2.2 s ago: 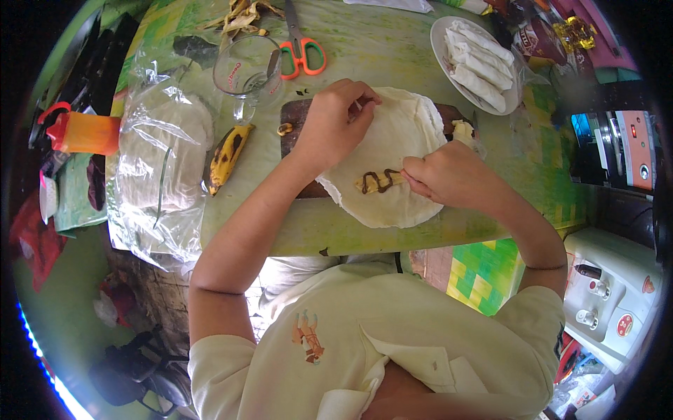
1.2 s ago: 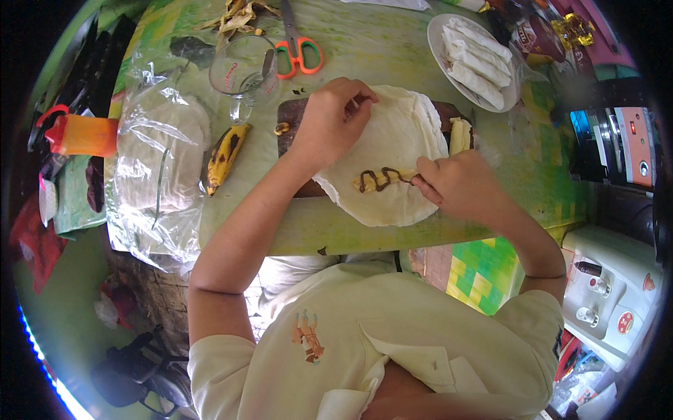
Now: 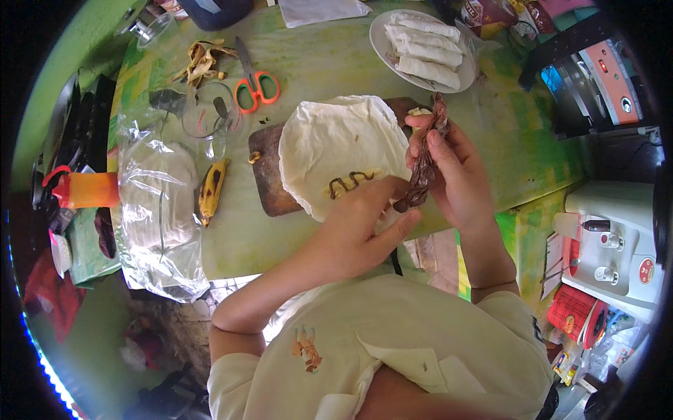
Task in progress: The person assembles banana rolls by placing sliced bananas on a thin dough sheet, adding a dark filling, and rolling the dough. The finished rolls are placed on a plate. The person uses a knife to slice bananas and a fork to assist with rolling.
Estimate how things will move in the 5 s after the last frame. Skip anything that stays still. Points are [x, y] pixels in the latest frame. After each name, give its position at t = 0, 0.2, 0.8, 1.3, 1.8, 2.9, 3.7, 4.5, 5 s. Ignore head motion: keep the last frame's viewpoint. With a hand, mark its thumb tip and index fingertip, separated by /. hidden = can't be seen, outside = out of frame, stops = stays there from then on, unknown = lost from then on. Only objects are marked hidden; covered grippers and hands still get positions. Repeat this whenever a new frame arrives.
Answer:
chocolate piping bag: [423, 163] [411, 181] [410, 201] [414, 200] [403, 207] [405, 192] [425, 174] [400, 163] [396, 161]
left hand: [411, 213]/[405, 194] [404, 225]/[411, 222] [385, 243]/[387, 247] [390, 246]/[381, 249] [385, 256]/[376, 257] [392, 246]/[385, 245] [392, 248]/[390, 220] [349, 235]/[362, 229] [323, 214]/[336, 208]
right hand: [430, 134]/[405, 120] [414, 154]/[392, 143] [383, 249]/[382, 225] [389, 231]/[389, 218] [408, 210]/[406, 206] [409, 192]/[399, 195] [418, 168]/[413, 159] [394, 154]/[403, 160] [393, 149]/[403, 156]

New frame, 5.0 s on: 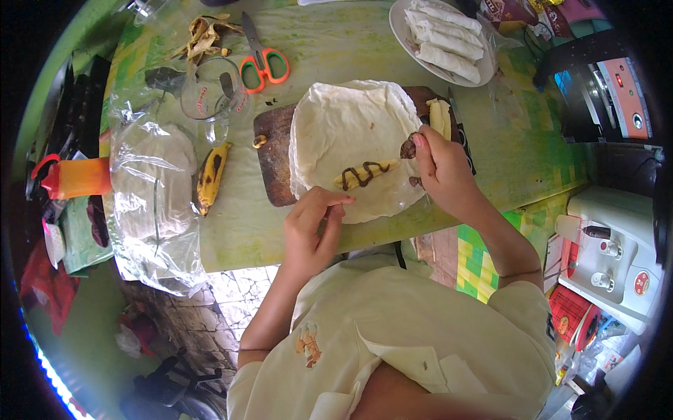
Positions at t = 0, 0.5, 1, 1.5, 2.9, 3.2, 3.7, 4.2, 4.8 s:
chocolate piping bag: [411, 153] [421, 156] [423, 155] [415, 158] [446, 154] [518, 117] [504, 111] stops
left hand: [332, 205]/[346, 199] [333, 205]/[345, 199] [388, 215]/[383, 196] [389, 219]/[387, 215] [337, 228]/[342, 217] [333, 221]/[340, 211] [336, 220]/[340, 216] [338, 211]/[341, 206] [329, 161]/[330, 136]
right hand: [410, 140]/[419, 148] [407, 136]/[406, 139] [401, 149]/[401, 138] [394, 155]/[407, 154] [440, 155]/[442, 146] [511, 104]/[511, 99] [511, 100]/[512, 95] [405, 205]/[406, 197] [391, 147]/[393, 133]

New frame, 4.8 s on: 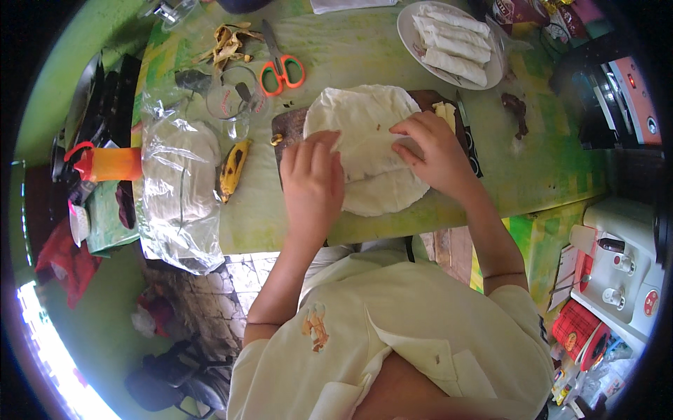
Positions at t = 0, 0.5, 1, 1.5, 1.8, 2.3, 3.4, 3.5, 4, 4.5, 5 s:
thin dough wrapper with banana filling: [366, 142] [374, 137] [372, 134] [371, 135] [361, 145] stops
left hand: [338, 158]/[338, 136] [381, 180]/[380, 156] [381, 173]/[380, 155] [375, 182]/[370, 157] [330, 189]/[329, 165] [319, 176]/[327, 164] [319, 204]/[296, 187] [317, 204]/[295, 186] [346, 191]/[307, 158] [345, 182]/[348, 158] [340, 177]/[328, 158]
right hand: [399, 147]/[399, 134] [427, 173]/[429, 169] [413, 162]/[419, 168] [381, 168]/[380, 154] [380, 179]/[379, 160] [385, 179]/[377, 163] [373, 191]/[344, 175] [372, 190]/[344, 174] [373, 188]/[349, 172] [385, 188]/[367, 165] [378, 181]/[375, 166]

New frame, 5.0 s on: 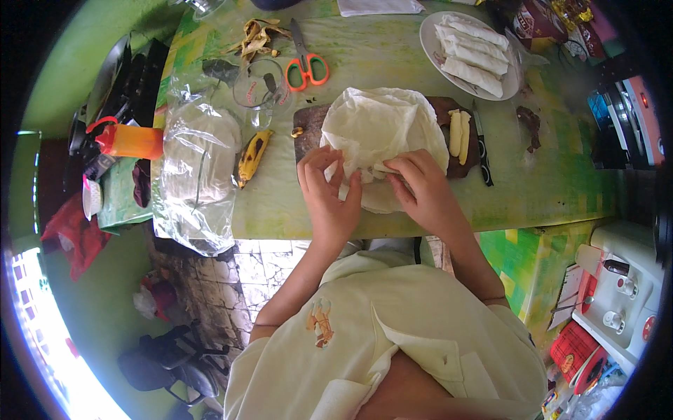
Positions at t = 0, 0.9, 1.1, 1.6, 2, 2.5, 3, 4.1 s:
left hand: [355, 174]/[345, 154] [376, 184]/[374, 170] [371, 188]/[370, 172] [364, 180]/[371, 166] [365, 164]/[368, 152] [361, 170]/[366, 154] [357, 159]/[362, 145] [360, 159]/[364, 143]
right hand: [391, 181]/[390, 166] [392, 178]/[388, 166] [390, 188]/[385, 170] [387, 178]/[391, 165] [387, 165]/[391, 152] [395, 169]/[395, 156] [399, 159]/[396, 147] [400, 162]/[396, 148]

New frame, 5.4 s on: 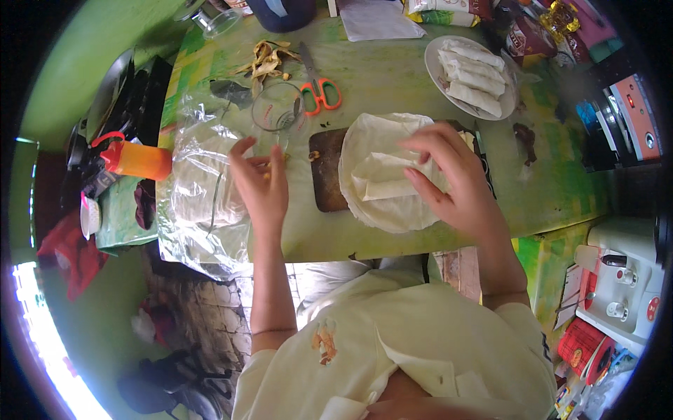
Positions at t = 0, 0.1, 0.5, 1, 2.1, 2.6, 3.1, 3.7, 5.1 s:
clear glass mug: [278, 110] [276, 112] [297, 114] [328, 120] [341, 134] [325, 135] [348, 140] [306, 129] [272, 99]
metal fork: [285, 118] [285, 118] [314, 114] [360, 121] [449, 150] [435, 156] [412, 155] [448, 144] [292, 95]
left hand: [278, 150]/[264, 146] [282, 142]/[271, 143] [305, 133]/[277, 150] [345, 151]/[302, 158] [360, 168]/[322, 167] [347, 167]/[309, 168] [371, 174]/[332, 174] [311, 152]/[284, 176] [292, 142]/[248, 135]
right hand: [406, 175]/[401, 149] [377, 161]/[375, 124] [309, 136]/[322, 89] [397, 130]/[381, 118] [507, 154]/[481, 145] [490, 178]/[466, 164] [452, 148]/[430, 148] [500, 179]/[482, 164] [413, 196]/[411, 181]

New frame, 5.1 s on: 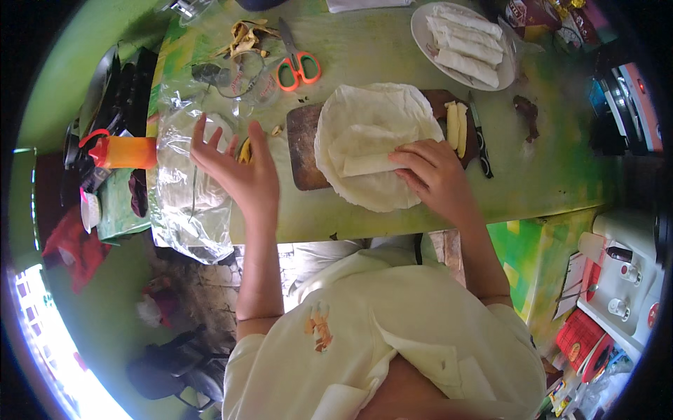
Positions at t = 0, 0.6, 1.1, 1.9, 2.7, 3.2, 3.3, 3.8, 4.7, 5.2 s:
thin dough wrapper with banana filling: [375, 162] [378, 156] [368, 162] [370, 165] [369, 166] [372, 168] [371, 168] [370, 167] [369, 180] [368, 193]
left hand: [263, 121]/[220, 118] [352, 175]/[358, 157] [334, 187]/[331, 170] [344, 187]/[342, 173] [347, 188]/[339, 178] [349, 184]/[345, 178] [348, 183]/[344, 176] [352, 190]/[340, 174] [346, 199]/[337, 171] [337, 196]/[342, 181]
right hand: [400, 173]/[396, 157] [399, 168]/[397, 153] [399, 169]/[398, 157] [401, 176]/[399, 162] [403, 175]/[399, 162] [403, 175]/[398, 161] [403, 175]/[398, 161] [401, 175]/[399, 162] [397, 192]/[390, 171] [398, 201]/[390, 191]

